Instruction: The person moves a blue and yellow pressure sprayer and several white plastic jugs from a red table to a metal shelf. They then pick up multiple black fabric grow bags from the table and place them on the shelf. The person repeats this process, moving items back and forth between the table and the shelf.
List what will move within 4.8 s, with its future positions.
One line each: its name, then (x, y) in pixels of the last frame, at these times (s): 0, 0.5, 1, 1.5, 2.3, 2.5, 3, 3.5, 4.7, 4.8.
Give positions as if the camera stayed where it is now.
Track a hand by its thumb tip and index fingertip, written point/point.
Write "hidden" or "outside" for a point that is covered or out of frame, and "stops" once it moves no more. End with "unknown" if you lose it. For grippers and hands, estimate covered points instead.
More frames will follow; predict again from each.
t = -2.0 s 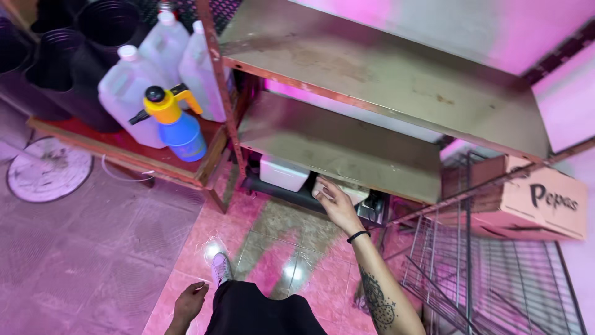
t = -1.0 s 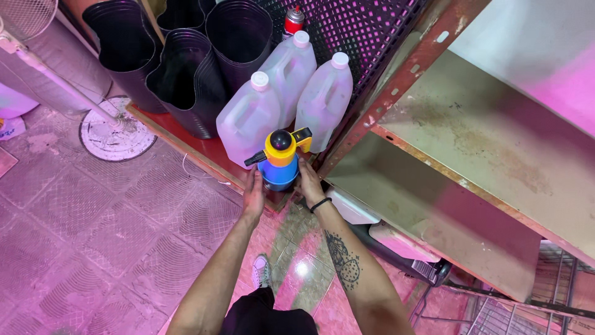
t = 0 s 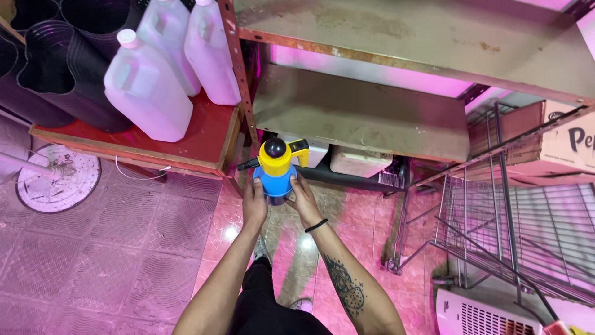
blue and yellow pressure sprayer: (275, 171) (306, 131) (297, 94) stops
white plastic jug: (149, 91) (149, 91) (149, 91) (149, 91) (149, 91) (149, 91) (146, 83) (167, 116) (352, 153) (356, 140)
left hand: (259, 176)/(255, 171) (287, 136)/(282, 133) (282, 101)/(278, 101) (285, 92)/(280, 95) (107, 139)/(119, 133) (80, 112)/(95, 104) (95, 82)/(111, 80) (139, 133)/(136, 121) (339, 163)/(329, 150) (342, 149)/(333, 136)
right hand: (290, 172)/(294, 168) (318, 136)/(319, 139) (309, 98)/(312, 104) (309, 91)/(314, 99) (218, 137)/(222, 130) (182, 123)/(188, 114) (154, 88)/(173, 89) (181, 115)/(191, 112) (376, 170)/(375, 163) (379, 156)/(377, 150)

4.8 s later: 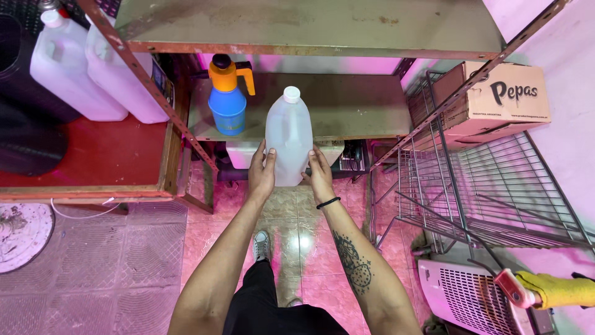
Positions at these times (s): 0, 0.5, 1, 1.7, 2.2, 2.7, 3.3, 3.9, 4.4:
white plastic jug: (289, 138) (286, 106) (288, 104) (282, 99) stops
white plastic jug: (71, 71) (71, 71) (71, 71) (71, 71) (71, 71) (71, 71) (66, 65) (68, 109) (138, 182)
left hand: (273, 150)/(264, 138) (272, 105)/(264, 99) (273, 101)/(266, 96) (163, 190)/(162, 182) (81, 185)/(86, 179) (34, 109)/(44, 107) (38, 86)/(45, 84) (36, 128)/(45, 124) (118, 214)/(112, 200)
right hand: (311, 150)/(312, 144) (305, 106)/(309, 109) (304, 101)/(310, 102) (247, 180)/(249, 171) (155, 174)/(158, 164) (82, 115)/(105, 109) (60, 95)/(95, 83) (86, 118)/(107, 119) (165, 190)/(176, 175)

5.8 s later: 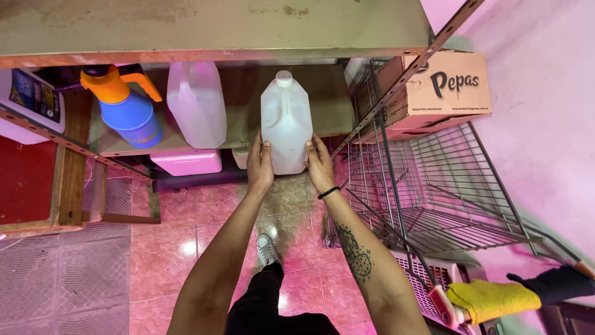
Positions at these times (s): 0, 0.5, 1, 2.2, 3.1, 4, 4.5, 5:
white plastic jug: (286, 124) (288, 102) stops
white plastic jug with label: (28, 104) (28, 104) (28, 104) (28, 104) outside (95, 201) (256, 217) (333, 184)
left hand: (266, 141)/(258, 129) (270, 107)/(263, 96) (250, 154)/(248, 146) outside outside (49, 247)/(33, 225) (233, 246)/(223, 222) (312, 202)/(306, 182)
right hand: (307, 142)/(311, 133) (307, 108)/(311, 103) (302, 153)/(305, 146) (60, 201)/(63, 184) outside/(6, 74) (115, 221)/(125, 199) (278, 245)/(285, 225) (356, 208)/(360, 193)

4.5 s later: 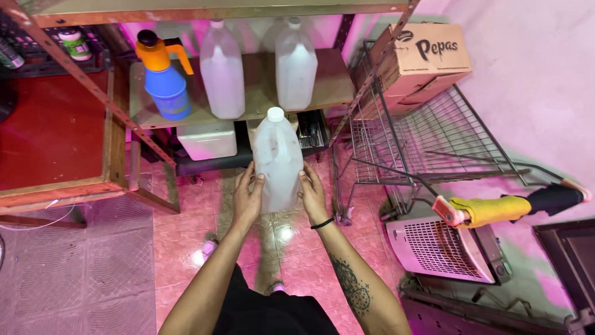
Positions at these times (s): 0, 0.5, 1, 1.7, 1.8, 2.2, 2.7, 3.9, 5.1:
white plastic jug with label: (277, 161) (341, 128) (351, 77) (344, 64) stops
left hand: (261, 177)/(252, 162) (324, 140)/(317, 128) (338, 90)/(329, 81) (331, 67)/(322, 60) (331, 68)/(321, 62) (311, 119)/(307, 116) (210, 196)/(211, 191) outside outside
right hand: (300, 172)/(303, 161) (362, 139)/(364, 132) (371, 86)/(372, 82) (359, 62)/(360, 59) (358, 66)/(359, 64) (347, 117)/(347, 117) (296, 172)/(294, 163) (3, 144)/(7, 142) outside

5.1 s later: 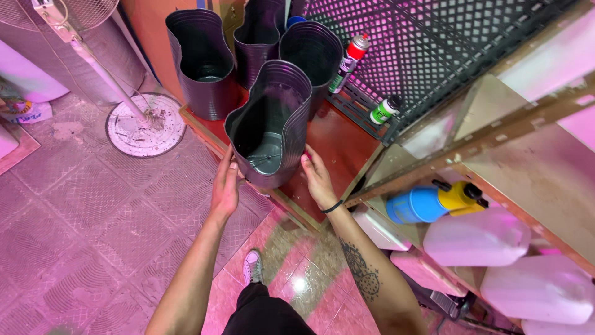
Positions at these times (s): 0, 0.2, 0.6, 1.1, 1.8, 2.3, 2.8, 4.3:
black grow bag: (270, 124) (304, 150) (459, 219) outside outside outside outside outside
black grow bag: (204, 63) (204, 63) (204, 63) (204, 63) (204, 63) (204, 63) (204, 63) (214, 75)
left hand: (232, 164)/(231, 146) (269, 213)/(260, 175) (387, 293)/(382, 243) (549, 289)/(564, 240) (537, 178)/(553, 138) (538, 186)/(542, 146) (325, 229)/(320, 205) (181, 92)/(181, 85)
right hand: (303, 155)/(305, 144) (340, 193)/(343, 174) (475, 299)/(493, 260) outside outside outside (419, 257)/(419, 234) (239, 79)/(238, 81)

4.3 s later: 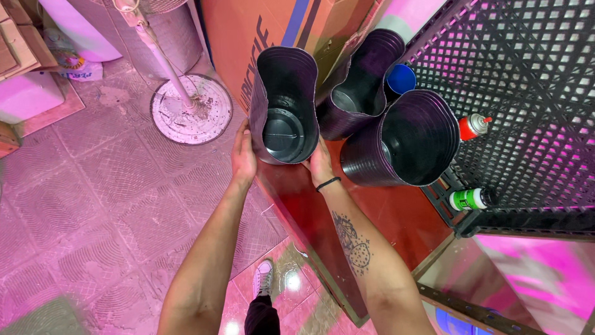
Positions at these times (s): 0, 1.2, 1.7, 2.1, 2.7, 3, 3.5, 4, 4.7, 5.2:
black grow bag: (284, 107) outside outside outside outside outside stops
left hand: (245, 130)/(246, 117) outside outside outside outside outside outside (352, 298)/(350, 273) (350, 152)/(346, 143) (354, 148)/(356, 140)
right hand: (315, 129)/(311, 125) outside outside outside outside outside outside outside/(433, 317) (414, 181)/(408, 176) (418, 171)/(413, 164)

